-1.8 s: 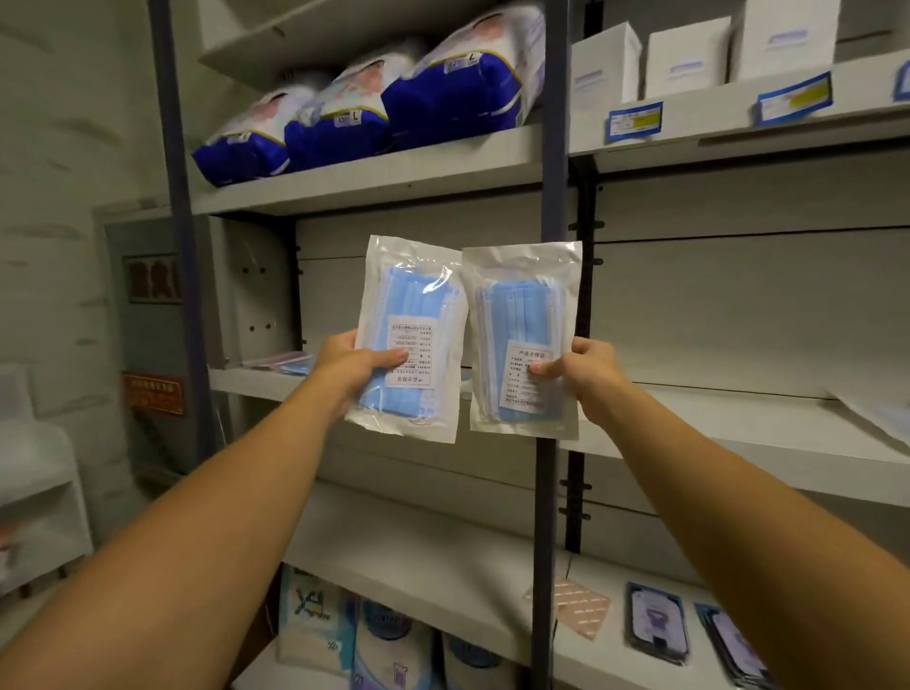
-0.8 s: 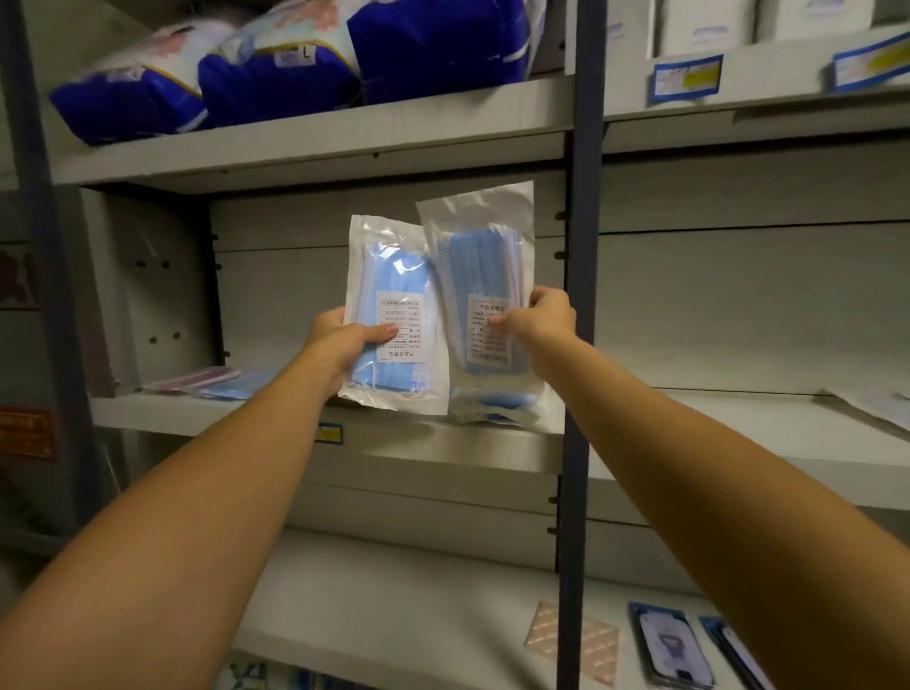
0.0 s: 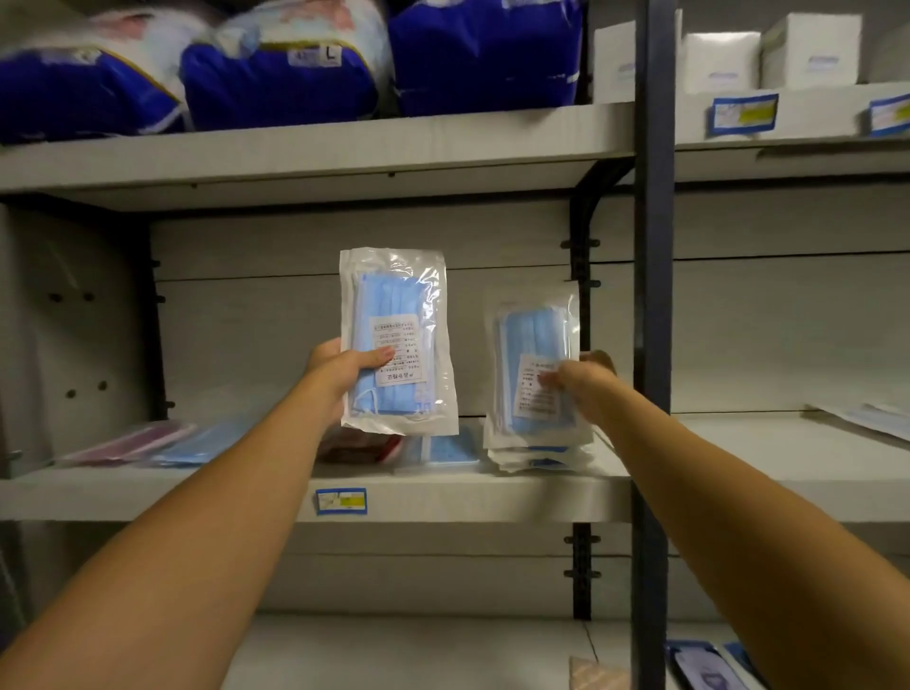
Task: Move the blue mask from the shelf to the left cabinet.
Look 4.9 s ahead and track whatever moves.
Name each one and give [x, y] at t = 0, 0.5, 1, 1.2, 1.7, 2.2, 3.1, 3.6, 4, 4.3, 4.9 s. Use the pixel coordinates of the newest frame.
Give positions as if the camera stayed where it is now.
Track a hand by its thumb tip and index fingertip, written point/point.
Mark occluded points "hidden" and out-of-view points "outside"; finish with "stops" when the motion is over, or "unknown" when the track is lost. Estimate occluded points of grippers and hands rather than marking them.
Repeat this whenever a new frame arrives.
blue mask pack: [397, 341] [384, 349] [458, 371] [493, 391] [537, 418] [508, 416] stops
blue mask pack: [535, 364] [525, 421] [541, 437] stops
left hand: [398, 359]/[386, 347] [385, 365]/[374, 354] [461, 365]/[440, 363] [494, 382]/[469, 378] [539, 403]/[496, 402] [439, 413]/[428, 408] [424, 477]/[414, 471] [621, 490]/[613, 495] [803, 470]/[780, 457] [827, 448]/[801, 442] [858, 400]/[838, 393]
right hand: [538, 380]/[555, 375] [537, 421]/[551, 413] [544, 378]/[551, 358] [545, 365]/[552, 349] [548, 382]/[562, 365] [550, 402]/[559, 390] [620, 481]/[614, 442] [849, 506]/[820, 476] outside outside outside

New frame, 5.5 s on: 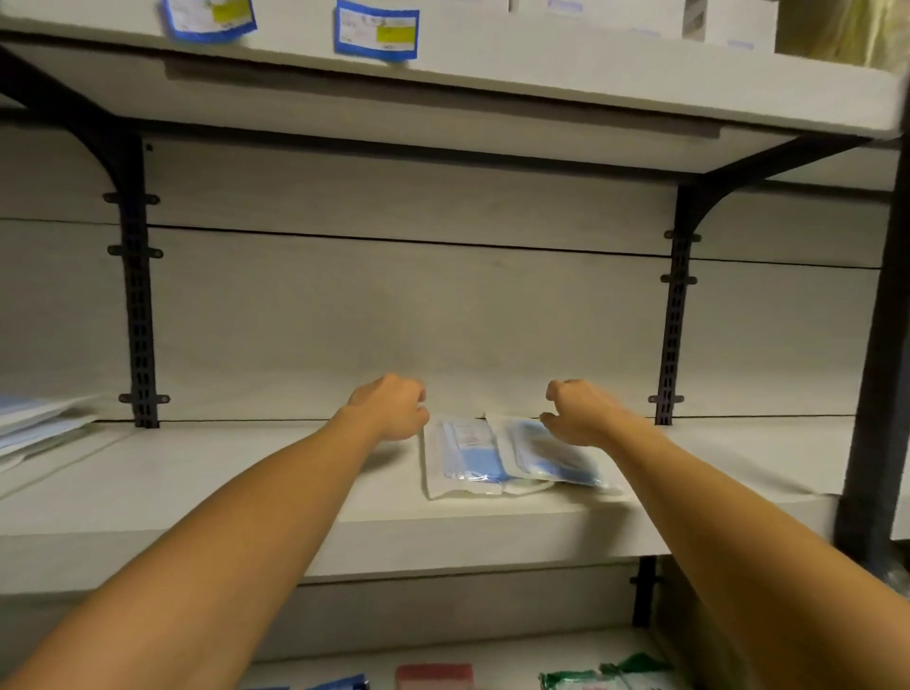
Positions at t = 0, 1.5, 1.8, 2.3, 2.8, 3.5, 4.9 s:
blue mask pack: [469, 457] [447, 454] [444, 453] [425, 443] [223, 430] hidden outside
blue mask pack: [552, 454] [558, 452] [553, 448] [538, 434] [423, 401] outside outside
left hand: [422, 407]/[420, 399] [435, 430]/[443, 408] [442, 436]/[440, 419] [421, 436]/[400, 420] [216, 425]/[202, 415] unknown
right hand: [544, 414]/[555, 400] [544, 436]/[569, 441] [544, 429]/[560, 441] [539, 422]/[539, 429] [433, 390]/[443, 395] outside outside

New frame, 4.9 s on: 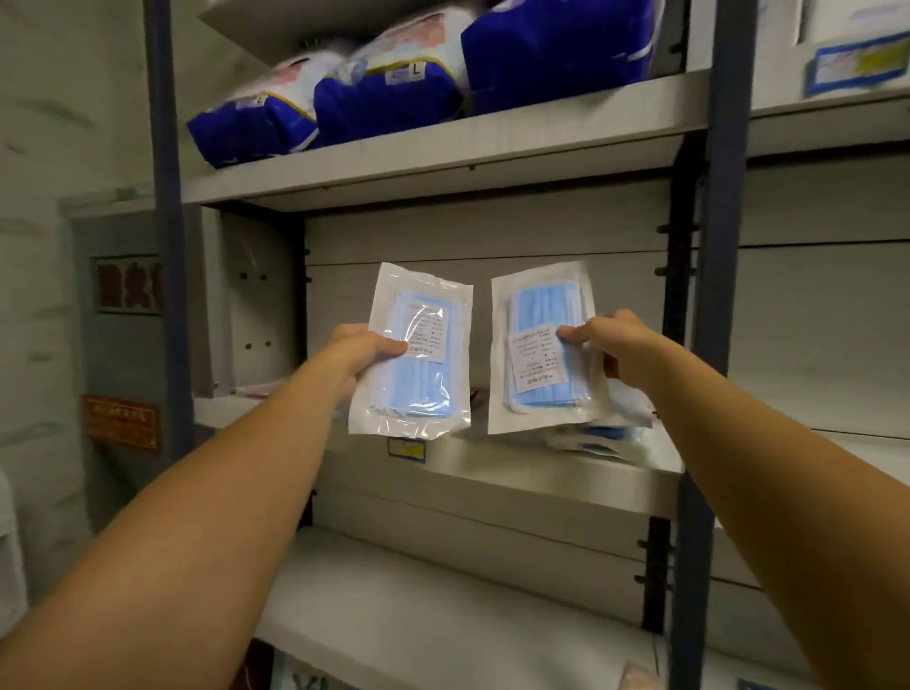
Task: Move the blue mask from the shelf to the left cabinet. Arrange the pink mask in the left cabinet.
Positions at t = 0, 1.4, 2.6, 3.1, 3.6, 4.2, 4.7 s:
blue mask pack: [414, 351] [474, 345] [593, 376] stops
blue mask pack: [546, 347] [593, 386] [595, 397] stops
left hand: [414, 353]/[393, 340] [471, 340]/[468, 338] [597, 367]/[566, 366] [506, 359]/[495, 361] [397, 361]/[390, 359] [275, 389]/[276, 384] [210, 402]/[218, 396]
right hand: [558, 334]/[587, 333] [613, 376]/[641, 383] [628, 354]/[633, 356] [619, 354]/[624, 360] [552, 349]/[561, 348] [402, 395]/[420, 389] [319, 397]/[336, 386]

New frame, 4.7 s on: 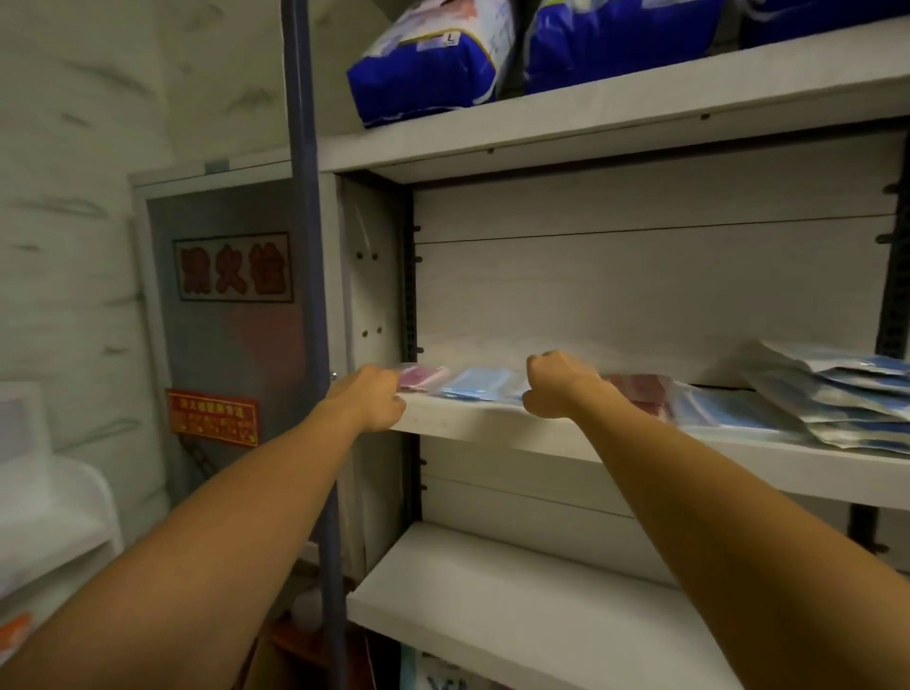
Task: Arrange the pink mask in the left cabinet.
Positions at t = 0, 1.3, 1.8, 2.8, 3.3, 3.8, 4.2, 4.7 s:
pink patterned mask packs: [418, 376] [418, 376] [418, 376] [407, 370] [419, 325] [428, 338] stops
left hand: [398, 400]/[397, 393] [390, 361]/[389, 362] [394, 367]/[389, 369] [396, 368]/[398, 362] [409, 322]/[408, 307] [409, 335]/[413, 326] [412, 330]/[414, 320] [415, 331]/[415, 316]
right hand: [527, 391]/[536, 379] [461, 356]/[467, 350] [459, 382]/[462, 368] [450, 359]/[466, 367] [428, 323]/[440, 313] [434, 355]/[443, 338] [433, 349]/[445, 333] [442, 347]/[447, 335]

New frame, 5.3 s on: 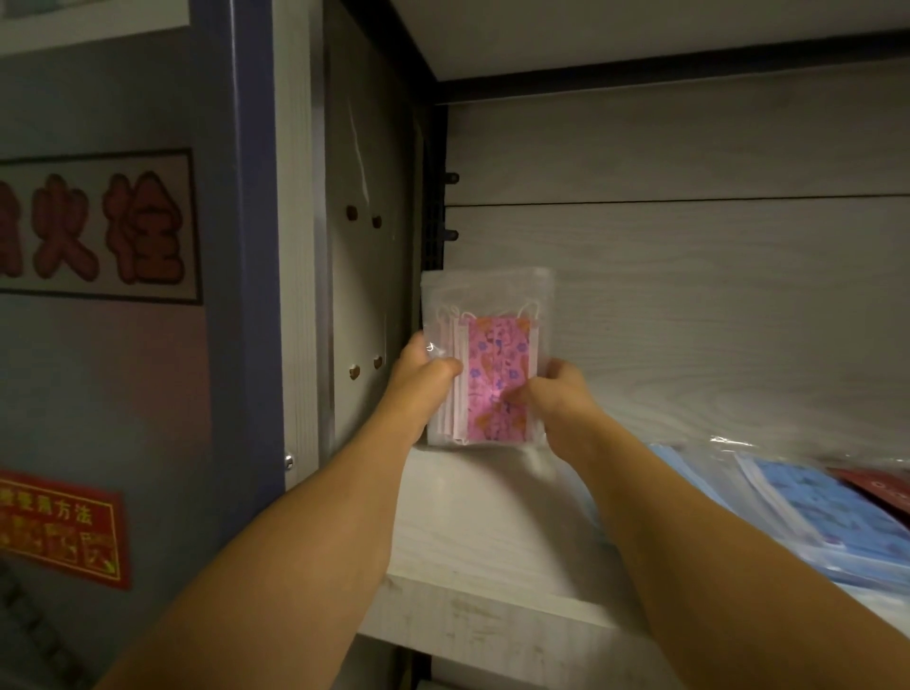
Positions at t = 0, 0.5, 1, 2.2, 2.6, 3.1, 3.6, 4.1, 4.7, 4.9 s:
pink patterned mask packs: [488, 360] [492, 371] [494, 373] [477, 321] [505, 365] [485, 385] [489, 393] stops
left hand: [457, 367]/[455, 337] [463, 375]/[464, 344] [466, 379]/[466, 350] [472, 340]/[460, 325] [422, 363]/[409, 328] [429, 387]/[426, 366] [436, 399]/[436, 378] [443, 394]/[435, 368] [437, 398]/[437, 373] [432, 403]/[435, 377]
right hand: [510, 402]/[516, 372] [511, 403]/[521, 377] [504, 400]/[521, 387] [497, 363]/[506, 341] [529, 386]/[530, 370] [513, 396]/[516, 380] [502, 417]/[509, 395] [523, 419]/[521, 395] [522, 425]/[519, 396] [530, 431]/[522, 403]

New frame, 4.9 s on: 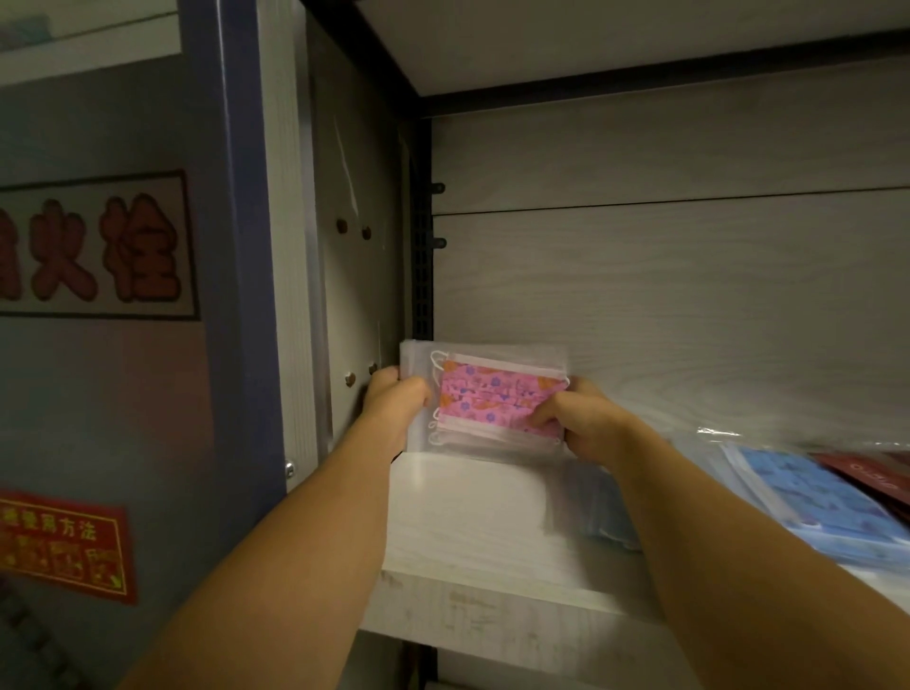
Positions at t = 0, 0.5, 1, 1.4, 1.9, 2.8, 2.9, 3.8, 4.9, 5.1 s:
pink patterned mask packs: [485, 400] [483, 400] [496, 382] [486, 318] [467, 361] [468, 375] [468, 375] [464, 441] [452, 468] [448, 470]
left hand: [427, 407]/[429, 381] [425, 400]/[422, 379] [435, 371]/[421, 364] [469, 342]/[472, 337] [443, 378]/[450, 357] [436, 389]/[448, 373] [434, 388]/[446, 370] [423, 441]/[423, 422] [436, 511]/[399, 439] [477, 442]/[430, 386]
right hand: [523, 430]/[514, 403] [520, 422]/[514, 401] [529, 406]/[527, 388] [503, 364]/[503, 335] [479, 388]/[506, 371] [495, 411]/[495, 387] [497, 413]/[495, 390] [483, 450]/[496, 444] [486, 466]/[499, 464] [537, 412]/[549, 414]

